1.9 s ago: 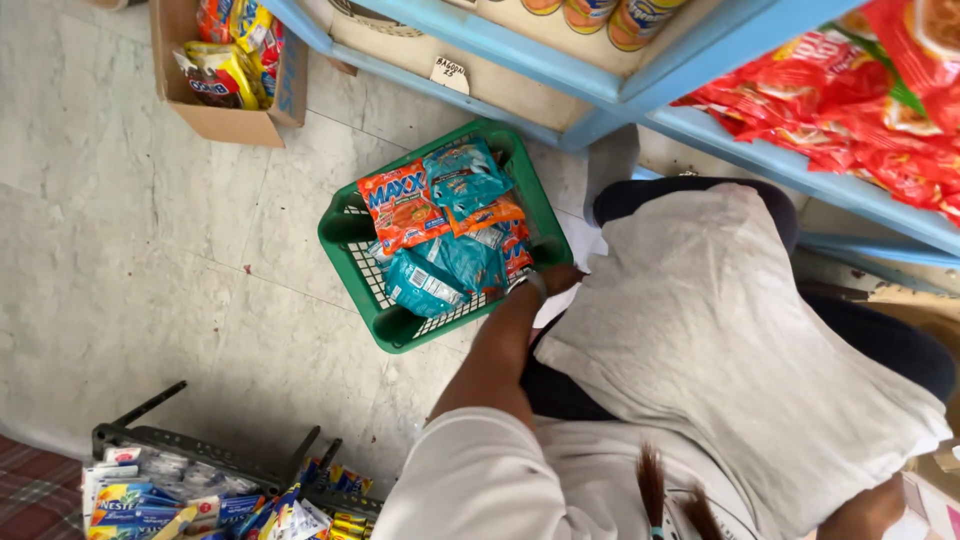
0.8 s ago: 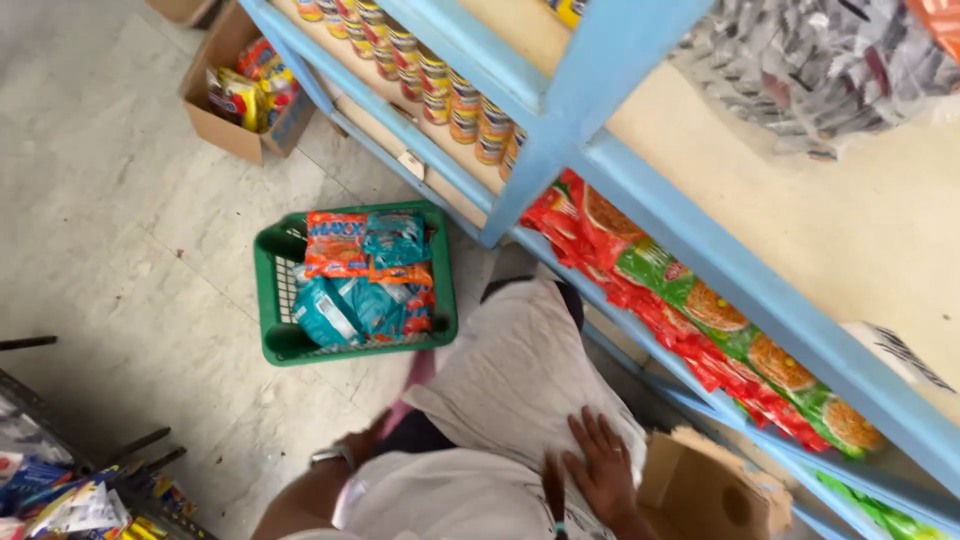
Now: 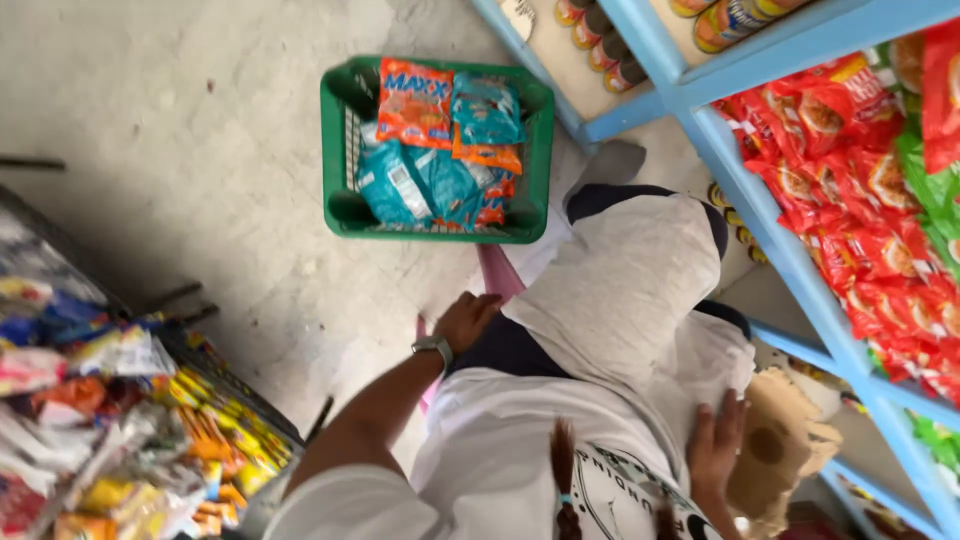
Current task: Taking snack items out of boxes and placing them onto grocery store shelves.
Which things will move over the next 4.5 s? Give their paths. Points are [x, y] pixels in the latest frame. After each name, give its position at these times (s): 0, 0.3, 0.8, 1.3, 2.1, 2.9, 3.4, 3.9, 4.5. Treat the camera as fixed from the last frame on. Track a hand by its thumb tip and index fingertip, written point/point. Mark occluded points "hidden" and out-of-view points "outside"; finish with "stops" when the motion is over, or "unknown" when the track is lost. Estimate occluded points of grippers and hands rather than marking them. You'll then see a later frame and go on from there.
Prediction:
light grey cloth: [630, 315] [630, 315] [630, 315] [630, 315] [689, 348] [694, 362] stops
pink plastic chair: [492, 285] [519, 293] [538, 270] [534, 263] hidden [525, 315] [525, 315] [525, 315] hidden
teal Dynamite candy bag: [449, 186] [449, 186] [449, 186] [449, 186] [449, 186] [449, 186] [456, 201] [484, 190] [766, 258]
left hand: [497, 307]/[501, 296] [511, 307]/[507, 296] [529, 299]/[525, 288] [524, 285]/[523, 279] [570, 343]/[604, 337] [500, 241]/[500, 239] [465, 213]/[462, 210] [489, 202]/[480, 198] [751, 310]/[762, 279]
right hand: [708, 413]/[732, 396] [733, 412]/[765, 391] [739, 410]/[763, 396] [761, 442]/[801, 430] [847, 457]/[856, 460] [615, 308]/[619, 279] [585, 294]/[587, 271] [591, 286]/[593, 263] [746, 303]/[784, 270]

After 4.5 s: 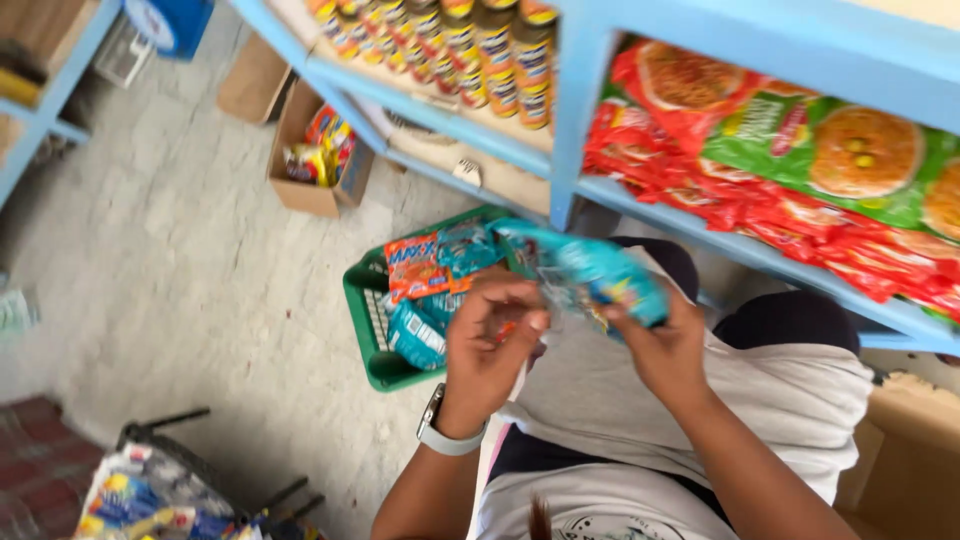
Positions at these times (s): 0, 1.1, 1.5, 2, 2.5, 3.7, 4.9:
teal Dynamite candy bag: [588, 274] [683, 411] [782, 384] outside outside outside outside
left hand: [550, 322]/[539, 296] [595, 295]/[593, 317] [560, 272]/[570, 280] [576, 314]/[579, 321] [568, 306]/[571, 310] [645, 362]/[647, 356] [660, 362]/[657, 354]
right hand: [609, 315]/[613, 277] [759, 416]/[739, 376] [935, 447]/[906, 387] outside outside outside outside

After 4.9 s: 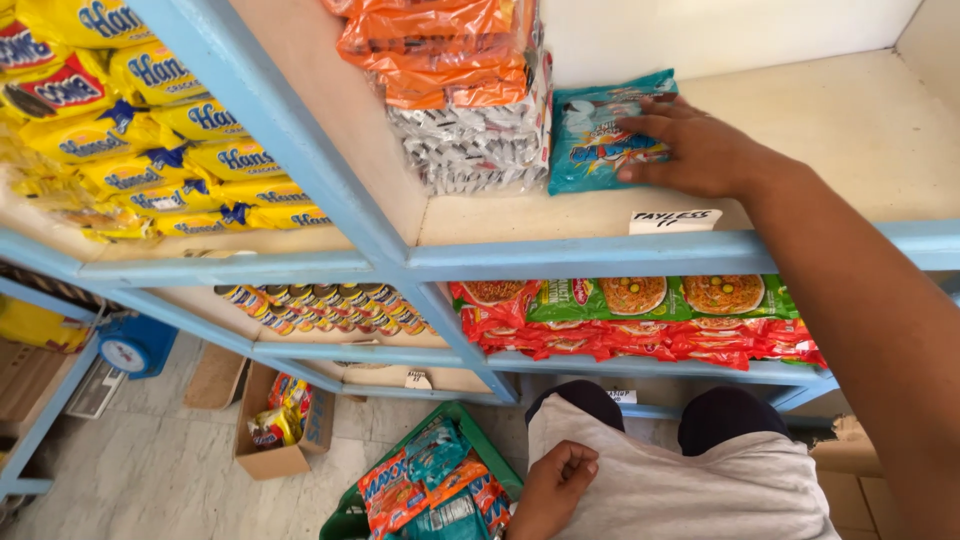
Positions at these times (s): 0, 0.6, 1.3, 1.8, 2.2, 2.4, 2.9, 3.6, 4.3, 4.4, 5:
teal Dynamite candy bag: outside outside outside outside [369, 508] [425, 443] [548, 478] [519, 457] [592, 452] [593, 450] [633, 432]
left hand: [594, 465]/[593, 460] [456, 486]/[461, 480] outside outside [387, 517]/[392, 523] [397, 522]/[395, 532] [504, 459]/[506, 456] [434, 430]/[452, 418] [562, 492]/[542, 438] [561, 485]/[541, 435] [551, 483]/[547, 458]
right hand: [622, 179]/[622, 121] [617, 457]/[622, 417] [493, 527]/[489, 507] [499, 517]/[495, 498] [500, 515]/[492, 488] [519, 422]/[491, 424] [596, 481]/[590, 457] [622, 530]/[606, 508] [610, 470]/[611, 438] [614, 467]/[615, 432] [649, 457]/[654, 423]

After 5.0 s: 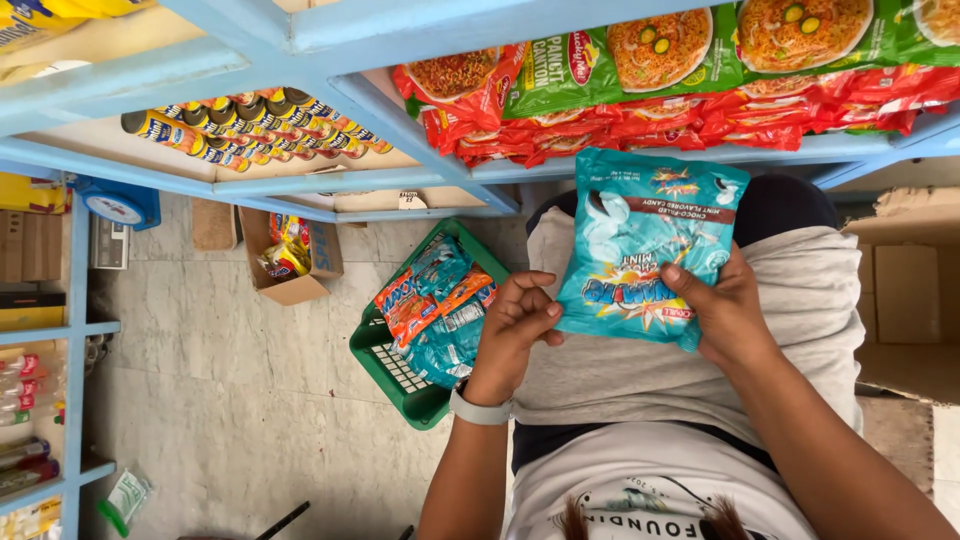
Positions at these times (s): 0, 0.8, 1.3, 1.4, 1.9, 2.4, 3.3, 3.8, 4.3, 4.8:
teal Dynamite candy bag: [648, 247] outside outside outside outside outside outside stops
left hand: [555, 307]/[549, 282] [579, 193]/[607, 129] outside outside outside outside [419, 84]/[380, 35] [481, 371]/[470, 351] [500, 330]/[491, 329] [475, 326]/[471, 327]
right hand: [665, 269]/[674, 230] [855, 105]/outside outside outside outside outside [596, 305]/[622, 221] [502, 365]/[488, 347] [476, 344]/[469, 337] [472, 331]/[465, 329]

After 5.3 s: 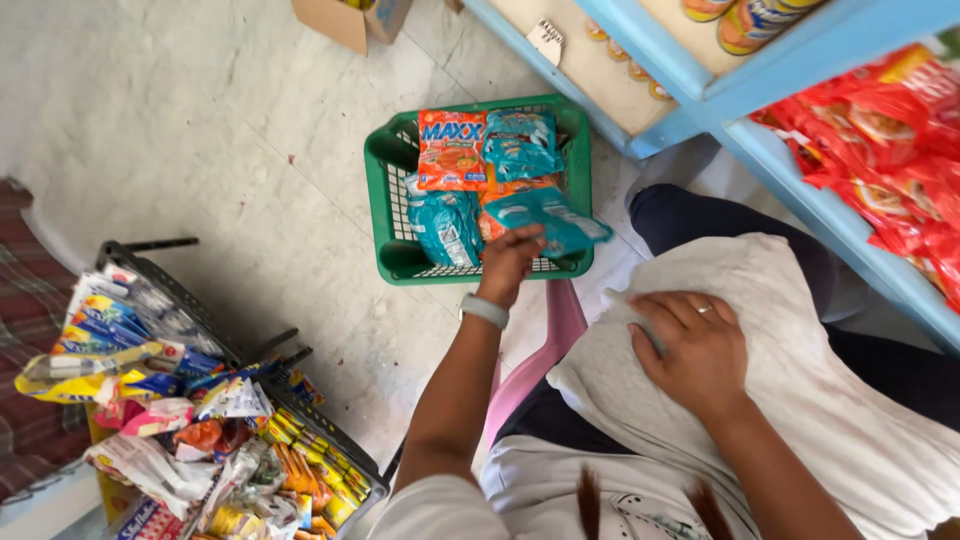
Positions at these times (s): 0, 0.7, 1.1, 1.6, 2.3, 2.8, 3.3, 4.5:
teal Dynamite candy bag: [546, 224] [905, 355] [902, 397] [881, 394] [847, 400] outside hidden hidden
left hand: [538, 243]/[540, 230] [819, 430]/[826, 310] [887, 444]/[885, 395] [868, 430]/[870, 342] [850, 420]/[863, 352] outside unknown
right hand: [633, 326]/[634, 304] outside/[922, 366] [852, 471]/[923, 415] [883, 428]/[873, 391] [835, 428]/[837, 383] outside unknown

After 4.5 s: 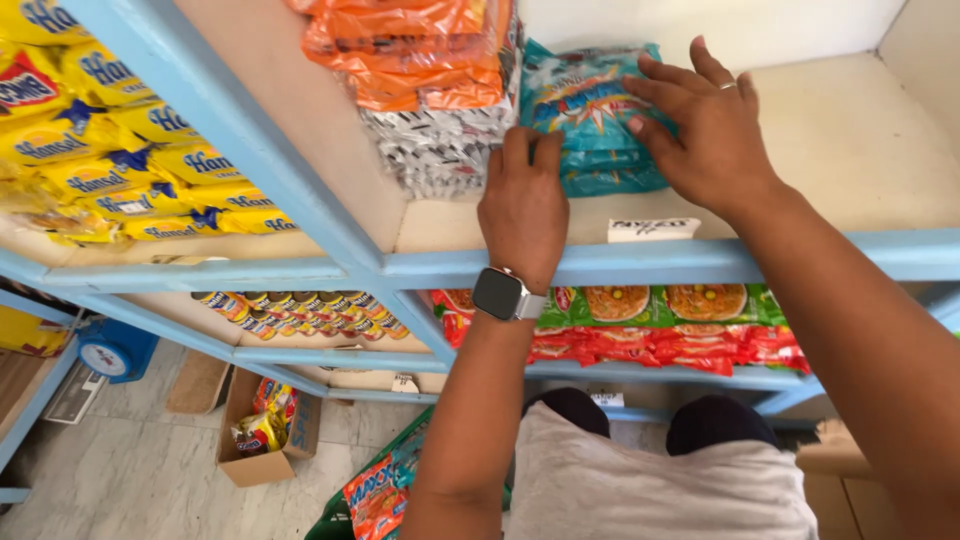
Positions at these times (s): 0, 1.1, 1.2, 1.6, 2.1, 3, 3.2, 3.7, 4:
right hand: [633, 123]/[623, 76] [662, 20]/[632, 54] [663, 9]/[618, 50] [657, 6]/[610, 49] [650, 16]/[605, 56] [648, 19]/[602, 64] [647, 18]/[601, 59] [645, 10]/[596, 54] [643, 11]/[597, 53]

